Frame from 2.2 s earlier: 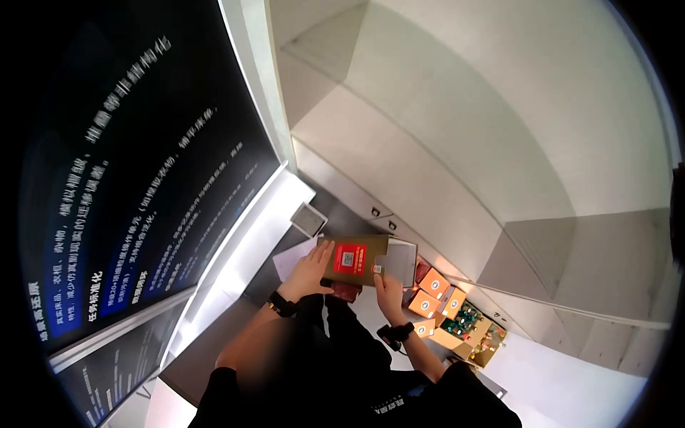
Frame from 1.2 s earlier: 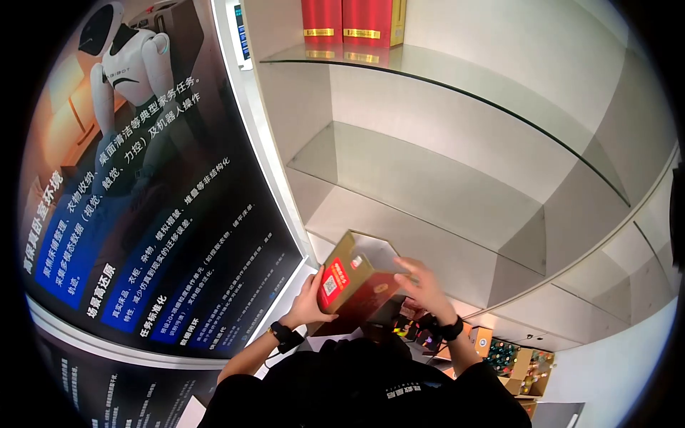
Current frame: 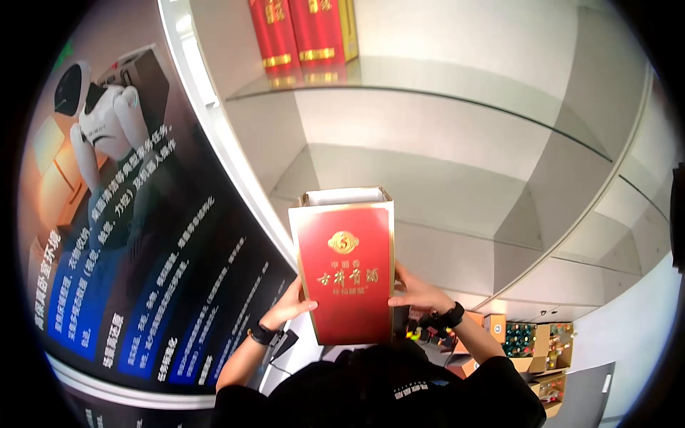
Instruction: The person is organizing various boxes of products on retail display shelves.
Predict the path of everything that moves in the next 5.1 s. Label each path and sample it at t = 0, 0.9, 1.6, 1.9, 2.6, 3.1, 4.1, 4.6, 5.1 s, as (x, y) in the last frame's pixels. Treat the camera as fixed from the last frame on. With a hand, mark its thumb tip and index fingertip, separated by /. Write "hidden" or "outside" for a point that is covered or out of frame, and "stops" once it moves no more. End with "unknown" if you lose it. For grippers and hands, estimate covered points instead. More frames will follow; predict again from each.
red and gold Gujing liquor box: (346, 270) (384, 5) (384, 14) (376, 14) (374, 17) (372, 12) hidden hidden hidden
left hand: (317, 302)/(316, 265) (345, 12)/(349, 2) (377, 47)/outside (373, 47)/outside (368, 48)/(356, 10) (371, 40)/(366, 7) (293, 325)/(296, 323) (340, 320)/(343, 316) (333, 351)/(335, 347)
right hand: (385, 302)/(386, 245) (437, 28)/outside (404, 20)/outside (391, 22)/outside (380, 21)/(400, 28) (386, 30)/(411, 7) (451, 295)/(451, 289) (416, 321)/(414, 319) (395, 350)/(393, 342)

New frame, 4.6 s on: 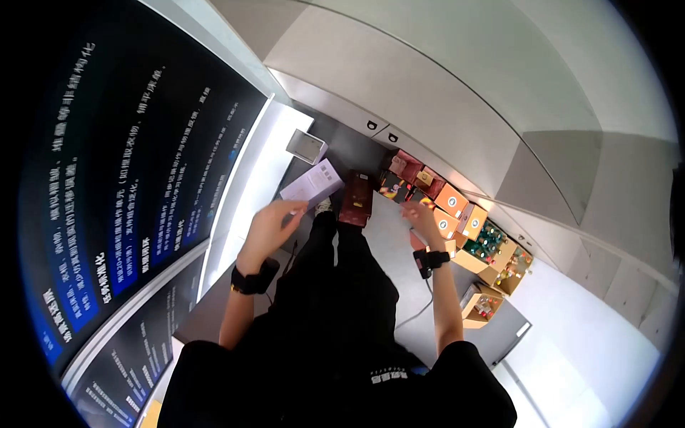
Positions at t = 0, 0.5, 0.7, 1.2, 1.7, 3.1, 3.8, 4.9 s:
dark red Lang T8 liquor box: (356, 199) (356, 199) (356, 191) (359, 186) (364, 176) (324, 194) (329, 202) hidden
left hand: (297, 210)/(303, 201) (287, 222)/(290, 215) (285, 228)/(288, 223) (292, 225)/(294, 219) (316, 213)/(315, 198) (293, 239)/(277, 158) (291, 268)/(299, 167) unknown
right hand: (403, 209)/(402, 202) (363, 207)/(363, 195) (358, 201)/(358, 192) (366, 177)/(367, 178) (386, 166)/(388, 166) (472, 210)/(474, 171) (389, 288)/(448, 178) unknown

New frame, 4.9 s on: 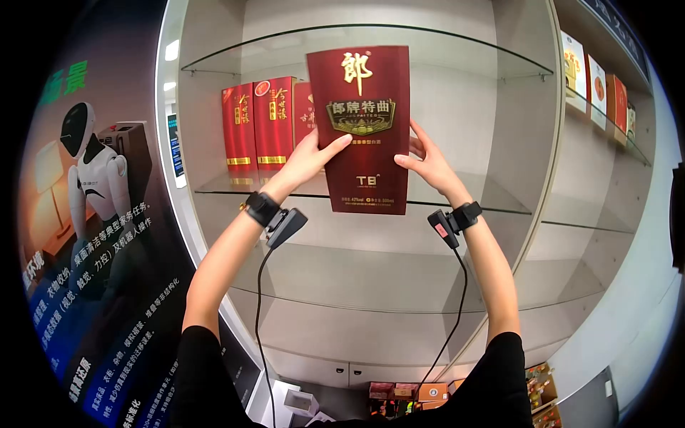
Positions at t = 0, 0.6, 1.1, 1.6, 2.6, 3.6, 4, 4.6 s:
left hand: (349, 134)/(343, 125) (355, 156)/(340, 108) (345, 159)/(353, 112) (341, 155)/(342, 123) (340, 166)/(347, 141) (258, 392)/(258, 387) (296, 375)/(299, 368) (312, 401)/(312, 397)
right hand: (393, 155)/(412, 116) (391, 148)/(405, 124) (386, 149)/(391, 137) (378, 144)/(387, 146) (383, 146)/(398, 148) (404, 384)/(404, 381) (377, 364)/(377, 362) (388, 414)/(389, 417)

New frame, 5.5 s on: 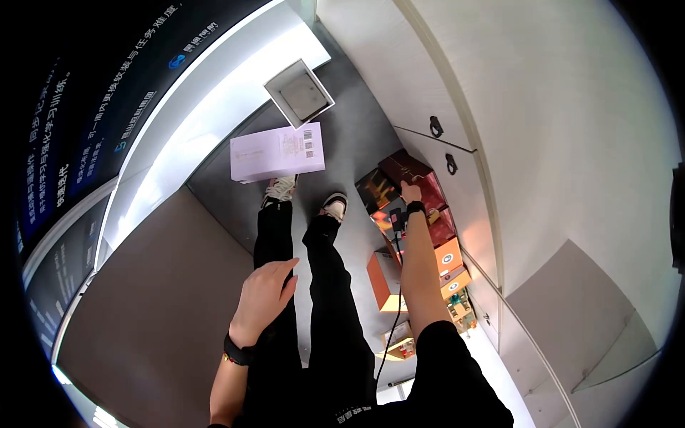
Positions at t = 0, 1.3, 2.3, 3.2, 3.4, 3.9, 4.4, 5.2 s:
left hand: (294, 273)/(296, 257) outside unknown
right hand: (397, 173)/(403, 185) outside unknown

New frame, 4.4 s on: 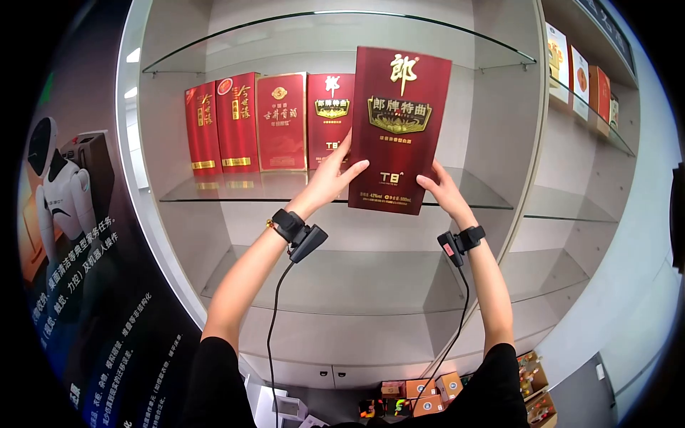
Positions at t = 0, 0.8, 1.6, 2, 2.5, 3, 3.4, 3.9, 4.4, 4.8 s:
dark red Lang T8 liquor box: (396, 131) (393, 131) (391, 125) (387, 124) (381, 124) (380, 123) (381, 124) (378, 135) stops
left hand: (368, 160)/(357, 127) (369, 157)/(376, 111) (375, 158)/(384, 115) (373, 158)/(381, 114) (357, 162)/(368, 123) (351, 155)/(357, 126) (357, 156)/(356, 132) (296, 316)/(298, 308) (283, 392)/(282, 388) (325, 389)/(325, 384)
right hand: (415, 175)/(425, 145) (411, 150)/(421, 130) (407, 157)/(417, 129) (403, 151)/(413, 124) (394, 152)/(405, 139) (392, 151)/(403, 141) (395, 154)/(406, 150) (403, 293)/(398, 288) (388, 361)/(388, 358) (363, 400)/(363, 403)

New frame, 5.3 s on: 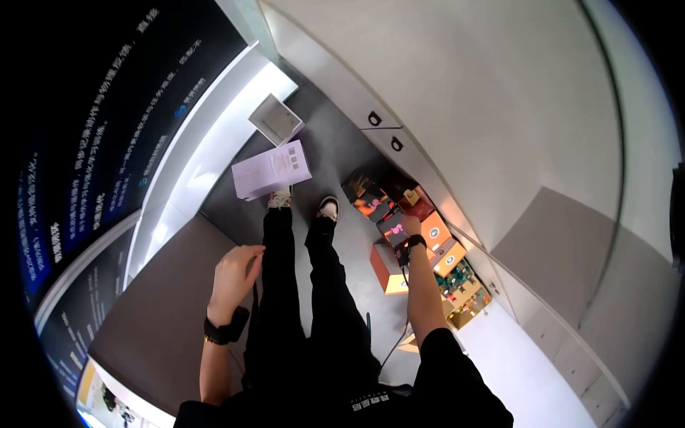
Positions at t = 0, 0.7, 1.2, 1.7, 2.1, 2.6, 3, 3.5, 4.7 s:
dark red Lang T8 liquor box: (410, 198) (403, 191) (405, 191) (397, 266) (430, 405) (480, 394) (566, 427) hidden hidden
left hand: (257, 254)/(260, 245) (288, 262)/(292, 255) (287, 267)/(293, 258) (317, 297)/(364, 235) (340, 390)/(440, 338) (386, 404)/(534, 309) unknown
right hand: (396, 216)/(401, 220) (405, 192)/(405, 198) (407, 197)/(405, 203) (415, 274)/(413, 271) outside/(435, 406) (530, 416)/(549, 383) outside/(591, 380) unknown

